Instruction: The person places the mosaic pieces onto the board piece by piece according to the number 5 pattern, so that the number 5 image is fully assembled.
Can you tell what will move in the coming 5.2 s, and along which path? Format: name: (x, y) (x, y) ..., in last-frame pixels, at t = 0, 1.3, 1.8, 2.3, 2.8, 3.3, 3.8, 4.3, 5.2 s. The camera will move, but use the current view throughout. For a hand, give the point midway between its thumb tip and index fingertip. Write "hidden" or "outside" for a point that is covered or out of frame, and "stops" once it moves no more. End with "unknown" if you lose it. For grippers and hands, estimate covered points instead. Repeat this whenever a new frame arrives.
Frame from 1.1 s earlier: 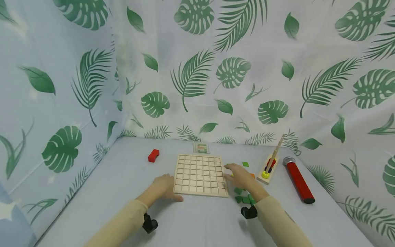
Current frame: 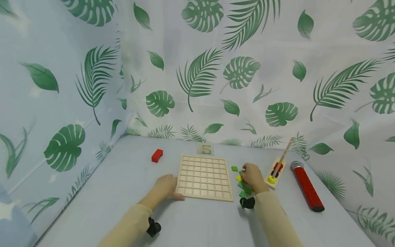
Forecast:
light green square tile: (242, 172) (226, 163) (215, 165) stops
right hand: (249, 171) (233, 162) (222, 163) (222, 164) (224, 163) (234, 162) (243, 167) stops

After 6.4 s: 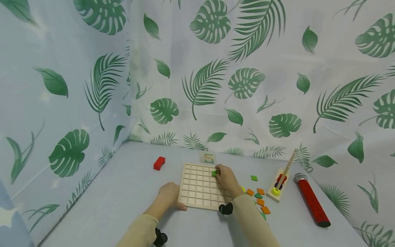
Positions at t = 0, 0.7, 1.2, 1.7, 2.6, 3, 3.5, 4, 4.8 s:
right hand: (222, 171) (219, 171) (220, 171) (220, 172) (236, 170) (251, 172) (258, 176) (262, 177) (258, 176)

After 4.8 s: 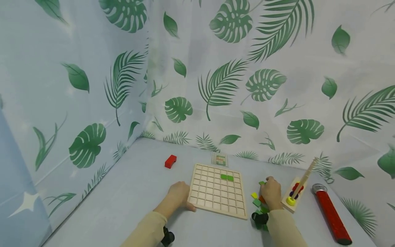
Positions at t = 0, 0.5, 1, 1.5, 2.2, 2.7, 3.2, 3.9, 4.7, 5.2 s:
light green square tile: (262, 183) (259, 182) (244, 178) (232, 175) (219, 174) stops
right hand: (272, 183) (268, 180) (253, 176) (240, 172) (227, 172) (224, 173) (225, 172) (227, 171) (255, 180) (263, 192)

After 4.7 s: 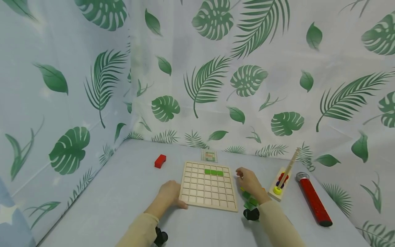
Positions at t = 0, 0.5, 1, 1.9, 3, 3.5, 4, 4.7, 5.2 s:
dark green trapezoid tile: hidden (248, 215) (248, 215) (244, 216) (248, 215) (247, 215) (237, 199) (220, 181) (213, 172)
right hand: (243, 174) (251, 184) (252, 203) (251, 217) (253, 216) (253, 213) (243, 198) (226, 178) (220, 170)

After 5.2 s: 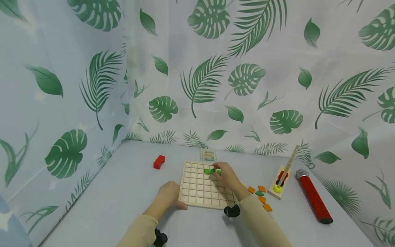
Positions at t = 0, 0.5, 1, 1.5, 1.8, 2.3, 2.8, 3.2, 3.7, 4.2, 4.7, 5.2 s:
dark green trapezoid tile: (212, 172) (210, 171) (202, 171) stops
orange square tile: (251, 189) (251, 189) (251, 189) (251, 189) (251, 189) (251, 189) (251, 189) (251, 189) (251, 189) (253, 190) (253, 186) (243, 184)
right hand: (219, 169) (217, 169) (208, 168) (207, 168) (207, 168) (218, 169) (230, 170) (244, 176) (258, 185) (259, 189) (259, 184) (250, 180)

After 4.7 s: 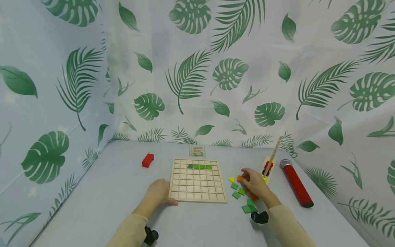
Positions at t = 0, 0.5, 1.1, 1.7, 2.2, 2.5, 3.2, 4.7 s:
orange square tile: (240, 178) (231, 177) (213, 175) (197, 175) (190, 174) (190, 173) stops
right hand: (247, 176) (237, 173) (221, 171) (204, 171) (197, 171) (197, 170) (197, 167) (246, 173)

